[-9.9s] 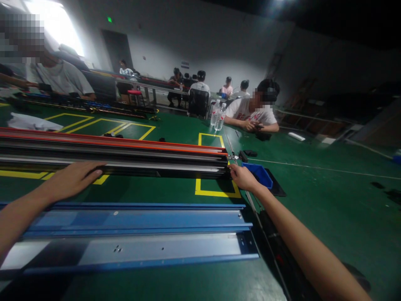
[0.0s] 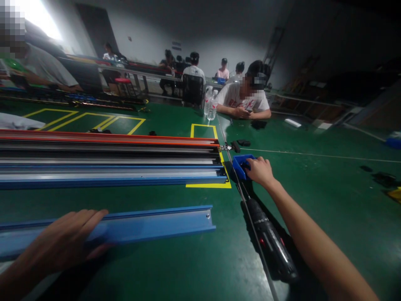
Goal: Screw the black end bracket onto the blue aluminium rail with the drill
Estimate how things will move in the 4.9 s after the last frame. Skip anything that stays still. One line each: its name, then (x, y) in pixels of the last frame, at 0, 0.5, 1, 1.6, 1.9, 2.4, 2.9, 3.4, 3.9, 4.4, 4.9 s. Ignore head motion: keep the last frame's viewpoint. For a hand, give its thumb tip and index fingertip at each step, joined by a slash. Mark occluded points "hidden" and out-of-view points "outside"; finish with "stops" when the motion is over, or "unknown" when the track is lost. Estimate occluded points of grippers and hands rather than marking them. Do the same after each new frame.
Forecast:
blue aluminium rail: (113, 230) hidden hidden (44, 245) (36, 249) (55, 244) (49, 244) (74, 240) (79, 238) (71, 237) (14, 253)
black end bracket: hidden hidden (241, 162) (190, 222) (191, 219) (192, 220) (186, 221) (172, 225) (171, 230) (169, 230) (168, 227)
right hand: (246, 168)/(247, 163) (250, 168)/(249, 167) (249, 159)/(246, 154) (201, 221)/(191, 211) (202, 216)/(193, 210) (201, 217)/(196, 211) (197, 222)/(190, 215) (180, 234)/(180, 226) (247, 169)/(244, 168) (245, 172)/(241, 171) (247, 172)/(244, 173)

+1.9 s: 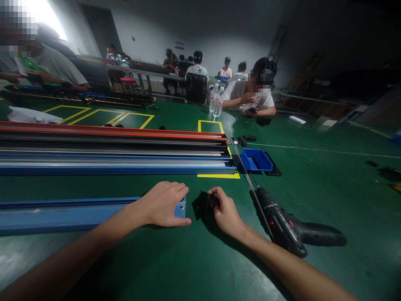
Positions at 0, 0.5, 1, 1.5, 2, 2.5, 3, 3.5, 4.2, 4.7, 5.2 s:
blue aluminium rail: (85, 216) (100, 212) (95, 211) (113, 211) (116, 209) (110, 208) (71, 215) (81, 210) (79, 210) (85, 210) (88, 208)
black end bracket: (206, 204) (206, 204) (200, 206) (189, 208) (188, 211) stops
left hand: (191, 220)/(184, 199) (190, 225)/(184, 205) (190, 196)/(183, 204) (191, 210)/(187, 205) (191, 206)/(187, 205) (190, 206)/(188, 205) (190, 224)/(194, 201) (185, 227)/(193, 206) stops
right hand: (215, 202)/(207, 196) (215, 202)/(209, 197) (210, 207)/(204, 201) (196, 216)/(196, 209) (256, 161)/(252, 160) (253, 164)/(249, 164) (255, 164)/(252, 165) (253, 161)/(250, 164) (260, 166)/(257, 169) (256, 165)/(258, 166) (254, 170)/(256, 165)

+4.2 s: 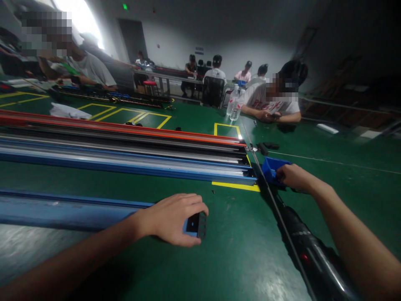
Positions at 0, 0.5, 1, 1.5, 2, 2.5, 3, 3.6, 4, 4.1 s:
blue aluminium rail: (88, 213) (93, 214) (96, 213) (96, 213) (98, 213) (98, 213) (93, 215) stops
right hand: (284, 180)/(280, 183) (279, 178)/(280, 179) (276, 183)/(278, 178) (274, 184)/(276, 178) (281, 183)/(273, 186) (279, 181)/(272, 183) (283, 162)/(276, 161) (258, 165)/(253, 169) (225, 200)/(218, 202) (221, 204)/(214, 205)

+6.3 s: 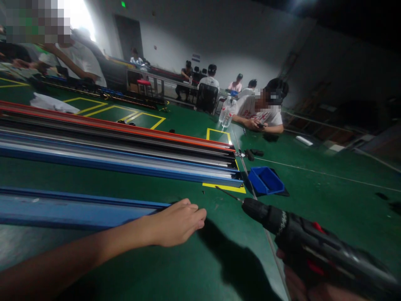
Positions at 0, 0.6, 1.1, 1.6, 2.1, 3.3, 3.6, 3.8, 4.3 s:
blue aluminium rail: (81, 212) (88, 207) (108, 209) (105, 209) (102, 204) (92, 204) stops
black cordless drill: (310, 247) (251, 207) (251, 208) (250, 208) (250, 208) (249, 210) (248, 209) (248, 209) (252, 210)
left hand: (202, 224)/(197, 228) (199, 225)/(197, 229) (197, 223)/(196, 230) (193, 220)/(191, 227) (197, 209)/(192, 217) (188, 183)/(185, 190) (190, 185)/(186, 191) (192, 191)/(187, 192) (183, 178)/(188, 174)
right hand: (304, 292)/(276, 257) (255, 224)/(243, 223) (254, 229)/(236, 221) (256, 231)/(239, 223) (257, 232)/(240, 224) (258, 236)/(241, 228) (258, 236)/(241, 229) (257, 236)/(241, 230) (261, 238)/(244, 229)

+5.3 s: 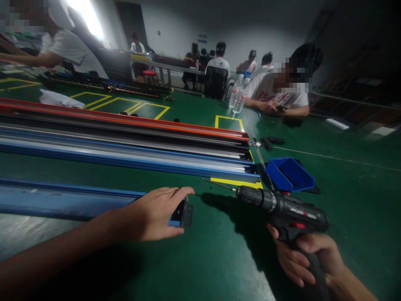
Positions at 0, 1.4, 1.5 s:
blue aluminium rail: (81, 201) (64, 195) (64, 195)
black end bracket: (185, 214) (184, 203) (184, 203)
black cordless drill: (293, 215) (271, 225) (271, 225)
small black screw: (206, 180) (187, 214) (187, 214)
left hand: (179, 230)/(192, 195) (180, 218)/(190, 190) (180, 217)/(190, 191)
right hand: (299, 244)/(276, 235) (280, 255)/(260, 252) (279, 255)/(260, 252)

